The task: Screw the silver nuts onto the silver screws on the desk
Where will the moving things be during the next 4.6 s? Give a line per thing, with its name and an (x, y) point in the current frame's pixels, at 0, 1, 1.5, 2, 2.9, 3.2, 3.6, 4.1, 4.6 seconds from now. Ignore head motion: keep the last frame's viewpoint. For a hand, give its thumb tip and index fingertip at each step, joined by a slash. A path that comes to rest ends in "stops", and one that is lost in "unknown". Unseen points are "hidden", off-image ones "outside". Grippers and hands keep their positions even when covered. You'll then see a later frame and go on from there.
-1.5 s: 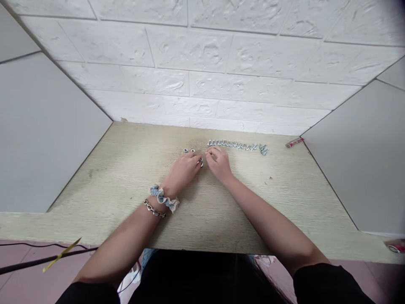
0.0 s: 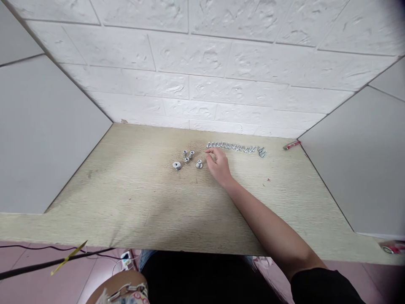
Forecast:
right hand: (209, 156)/(206, 155) (208, 155)/(205, 154) (208, 155)/(205, 154) (205, 158)/(202, 157) (200, 168)/(199, 154) (200, 168)/(199, 155) (203, 168)/(199, 157) (202, 165)/(200, 163) (203, 164)/(198, 162)

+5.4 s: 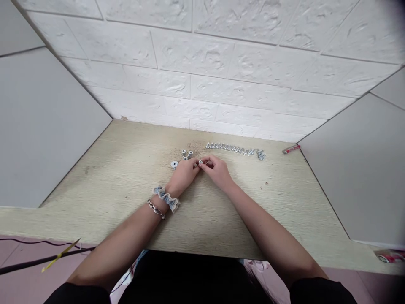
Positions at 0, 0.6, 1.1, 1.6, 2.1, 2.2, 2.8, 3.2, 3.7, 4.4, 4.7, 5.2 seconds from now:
right hand: (201, 165)/(200, 163) (202, 165)/(197, 162) (199, 165)/(201, 163) (202, 164)/(198, 162) (199, 163)/(204, 168) (203, 161)/(204, 166) (204, 165)/(199, 162) (200, 165)/(208, 169) (206, 166)/(197, 162) stops

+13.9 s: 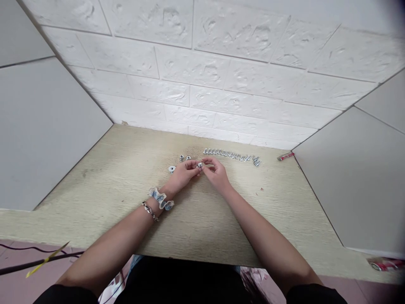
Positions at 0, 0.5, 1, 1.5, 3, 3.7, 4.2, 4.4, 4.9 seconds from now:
left hand: (205, 169)/(204, 168) (201, 173)/(207, 170) (202, 168)/(202, 165) (202, 168)/(203, 164) (202, 170)/(205, 162) (202, 164)/(208, 165) (199, 161)/(200, 160) (203, 165)/(202, 160) (207, 170)/(206, 161)
right hand: (203, 167)/(202, 161) (197, 170)/(199, 158) (205, 165)/(200, 165) (201, 168)/(200, 162) (200, 167)/(201, 162) (198, 168)/(195, 156) (201, 167)/(199, 164) (201, 168)/(201, 160) (197, 173)/(193, 158)

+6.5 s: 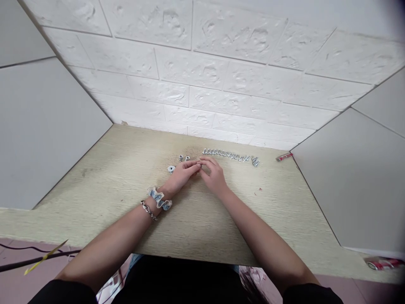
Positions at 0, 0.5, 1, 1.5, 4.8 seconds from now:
silver nut: (204, 163) (211, 161) (259, 168) (257, 168) (257, 170)
silver screw: (203, 164) (210, 162) (258, 168) stops
left hand: (202, 166)/(206, 164) (202, 164)/(206, 167) (206, 173)/(208, 174) (207, 176)/(210, 177) (207, 172)/(204, 178)
right hand: (200, 168)/(196, 165) (211, 162)/(210, 162) (259, 167)/(261, 169) (257, 168)/(260, 168) (186, 157)/(183, 158)

